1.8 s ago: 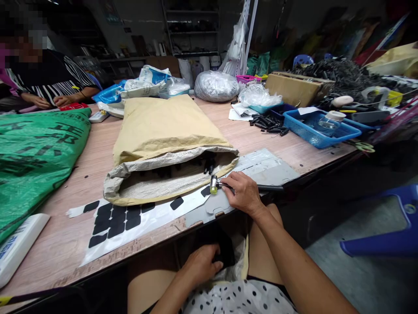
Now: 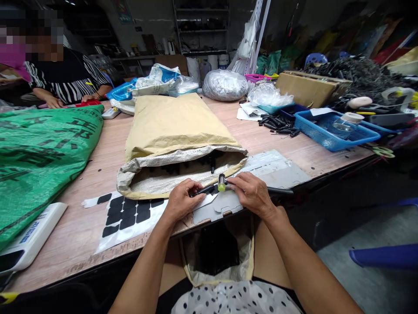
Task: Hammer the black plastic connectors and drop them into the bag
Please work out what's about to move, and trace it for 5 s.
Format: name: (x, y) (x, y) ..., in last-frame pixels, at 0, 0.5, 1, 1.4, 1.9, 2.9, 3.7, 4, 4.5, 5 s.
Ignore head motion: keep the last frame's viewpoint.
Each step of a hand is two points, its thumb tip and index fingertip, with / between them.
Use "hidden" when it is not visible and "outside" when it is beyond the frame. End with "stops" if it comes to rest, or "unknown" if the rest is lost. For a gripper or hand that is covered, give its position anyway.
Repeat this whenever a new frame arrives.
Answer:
small yellow-faced mallet with black handle: (222, 182) (205, 189) (219, 177) (221, 181) (221, 184) (221, 184) (221, 184) (222, 180) (204, 185) (215, 180)
black plastic connector: (204, 189) (196, 191) (203, 189) (201, 190) (202, 194) hidden hidden hidden hidden hidden
left hand: (203, 194)/(203, 190) (201, 194)/(203, 191) (202, 194)/(202, 190) (199, 194)/(200, 188) (204, 199)/(202, 194) (222, 178)/(217, 184) (205, 192)/(203, 189) stops
right hand: (234, 184)/(226, 180) (216, 193)/(208, 187) (228, 185)/(221, 178) (231, 185)/(226, 181) (230, 188)/(228, 183) (230, 188)/(227, 183) (230, 188)/(227, 183) (233, 185)/(227, 180) (215, 190)/(207, 186) (225, 185)/(218, 181)

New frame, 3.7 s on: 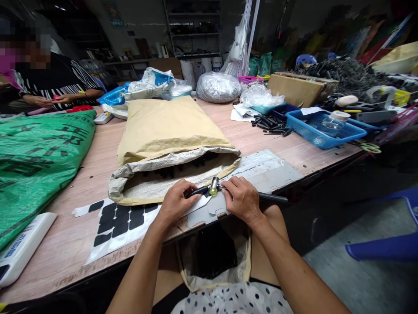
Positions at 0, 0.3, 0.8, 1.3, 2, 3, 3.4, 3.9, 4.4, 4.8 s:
small yellow-faced mallet with black handle: (215, 186) (216, 182) (197, 188) (208, 183) (220, 171) (220, 171) (219, 171) (219, 171) (219, 170) (202, 177)
left hand: (199, 195)/(197, 192) (200, 196)/(197, 192) (200, 196)/(196, 195) (199, 196)/(197, 192) (199, 196)/(197, 192) (204, 204)/(203, 209) (169, 172)/(164, 177) (196, 196)/(194, 194) (200, 195)/(199, 191) (200, 195)/(198, 190)
right hand: (225, 190)/(222, 185) (227, 187)/(220, 182) (209, 192)/(201, 189) (218, 187)/(211, 183) (228, 174)/(224, 171) (228, 174)/(224, 171) (228, 174)/(224, 171) (228, 174)/(224, 171) (228, 173)/(223, 170) (214, 181)/(205, 178)

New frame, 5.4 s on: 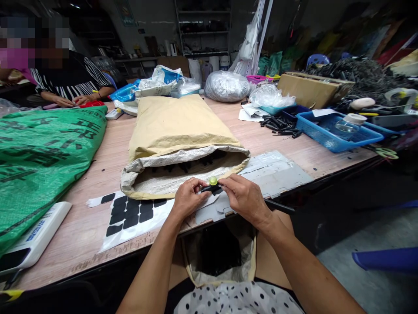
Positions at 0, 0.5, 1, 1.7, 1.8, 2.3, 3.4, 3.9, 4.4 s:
small yellow-faced mallet with black handle: (214, 181) (227, 168) (228, 168) (228, 168) (228, 168) (228, 169) (227, 168) (211, 176) (217, 179)
left hand: (207, 193)/(206, 187) (207, 193)/(205, 188) (208, 193)/(206, 189) (227, 250)/(226, 245) (231, 255)/(230, 252) (186, 165)/(181, 173) (207, 190)/(206, 186) stops
right hand: (226, 185)/(218, 182) (237, 171)/(232, 168) (237, 172)/(233, 169) (237, 172)/(233, 169) (237, 172)/(233, 169) (237, 172)/(232, 168) (236, 172)/(232, 169) (223, 180)/(214, 176) (227, 184)/(218, 180)

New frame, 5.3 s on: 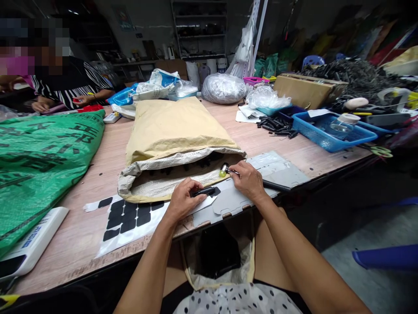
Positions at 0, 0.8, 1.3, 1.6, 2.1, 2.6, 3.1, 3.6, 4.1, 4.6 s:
small yellow-faced mallet with black handle: (224, 170) (223, 170) (224, 170) (223, 170) (223, 170) (224, 169) (223, 170) (224, 170) (203, 186) (210, 186)
left hand: (205, 194)/(202, 190) (234, 256)/(232, 251) (211, 214)/(210, 225) (158, 172)/(154, 173) (160, 178)/(154, 177) unknown
right hand: (232, 172)/(228, 170) (232, 173)/(229, 170) (232, 173)/(228, 170) (232, 173)/(229, 170) (232, 173)/(228, 170) (232, 173)/(229, 170) (232, 173)/(229, 170) (232, 172)/(227, 169) (214, 190)/(206, 187) (221, 189)/(213, 185)

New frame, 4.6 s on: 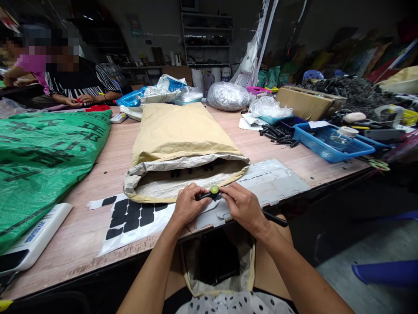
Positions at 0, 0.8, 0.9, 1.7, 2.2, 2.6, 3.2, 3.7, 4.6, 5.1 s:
small yellow-faced mallet with black handle: (215, 189) (228, 174) (229, 174) (228, 174) (229, 173) (228, 173) (228, 173) (229, 174) (208, 192) (219, 184)
black plastic connector: hidden hidden hidden hidden hidden hidden (194, 185) (208, 197) (201, 197) (207, 197)
left hand: (209, 198)/(209, 194) (209, 200)/(208, 195) (208, 199)/(208, 195) (231, 265)/(235, 257) (176, 171)/(171, 175) (176, 168)/(170, 173) (194, 189)/(190, 190) (210, 200)/(208, 196) stops
right hand: (226, 193)/(218, 189) (237, 177)/(233, 174) (237, 177)/(233, 174) (236, 177)/(233, 174) (236, 177)/(233, 174) (236, 177)/(233, 174) (237, 177)/(233, 174) (236, 177)/(233, 174) (219, 195)/(211, 193) (229, 189)/(222, 186)

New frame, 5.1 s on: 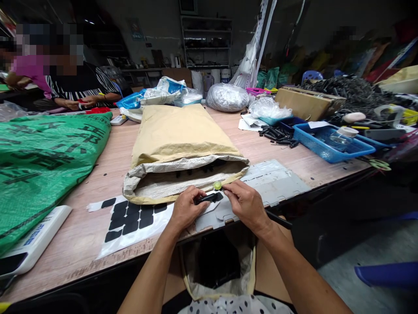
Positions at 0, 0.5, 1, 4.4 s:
small yellow-faced mallet with black handle: (218, 186) (227, 179) (227, 178) (267, 190)
small tan collection bag: (219, 264) (219, 264) (219, 264) (225, 250)
left hand: (207, 202)/(206, 198) (205, 203)/(205, 198) (207, 203)/(205, 198) (176, 260)/(173, 256)
right hand: (228, 191)/(221, 188) (236, 181)/(232, 178) (236, 182)/(233, 178) (259, 220)/(262, 231)

